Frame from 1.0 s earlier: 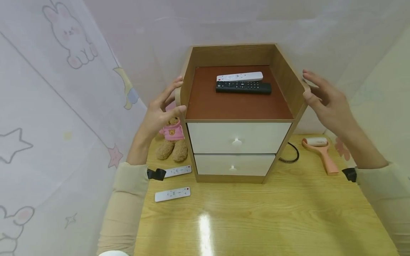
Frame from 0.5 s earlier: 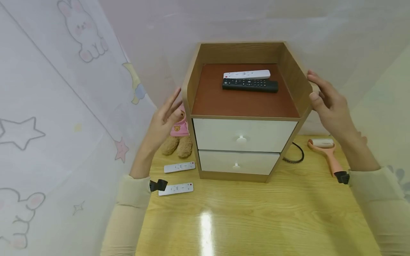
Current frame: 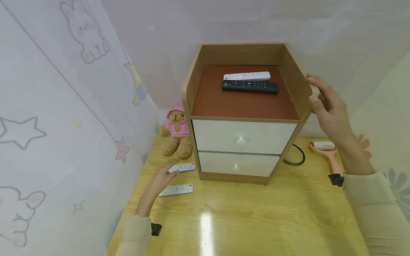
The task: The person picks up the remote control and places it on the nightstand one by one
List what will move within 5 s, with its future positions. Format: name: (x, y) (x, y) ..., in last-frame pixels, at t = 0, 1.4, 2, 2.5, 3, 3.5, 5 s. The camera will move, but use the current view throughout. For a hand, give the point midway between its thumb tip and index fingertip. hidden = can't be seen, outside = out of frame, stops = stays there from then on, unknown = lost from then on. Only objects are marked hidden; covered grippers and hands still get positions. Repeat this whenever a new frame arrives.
white remote control: (176, 190) (179, 190) (180, 191) (182, 184) (186, 181) (191, 174) (207, 153)
left hand: (174, 166) (165, 192) (165, 194) (167, 188) (170, 185) (174, 178) (185, 160)

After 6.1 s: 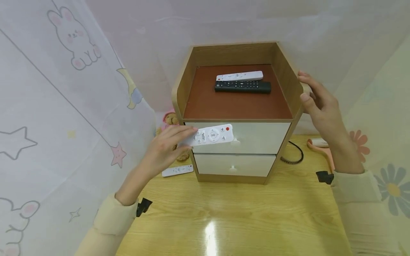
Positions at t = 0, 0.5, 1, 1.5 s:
white remote control: (206, 136) (219, 125) (228, 115) hidden
left hand: (189, 141) (200, 129) (209, 119) unknown

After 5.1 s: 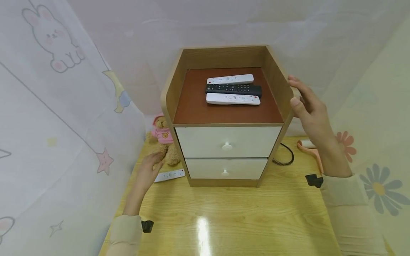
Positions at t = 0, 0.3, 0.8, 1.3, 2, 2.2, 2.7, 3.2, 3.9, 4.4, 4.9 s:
white remote control: (169, 176) (169, 176) (171, 176) (172, 175) (172, 176) (172, 177) (171, 178) (167, 170) (156, 156) (142, 142) (126, 127)
left hand: (158, 157) (163, 171) (162, 179) (162, 180) (161, 180) (160, 180) (159, 183) (156, 177) (148, 163) (135, 152) (118, 140)

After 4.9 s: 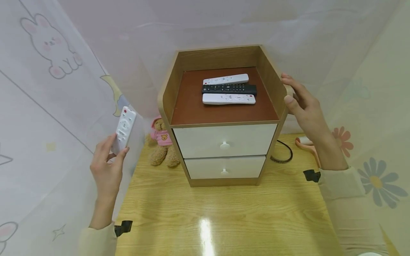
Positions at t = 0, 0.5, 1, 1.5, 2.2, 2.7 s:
white remote control: (124, 130) (122, 123) (125, 118) (127, 112) (141, 102) hidden
left hand: (116, 143) (113, 136) (115, 131) (115, 126) (127, 116) unknown

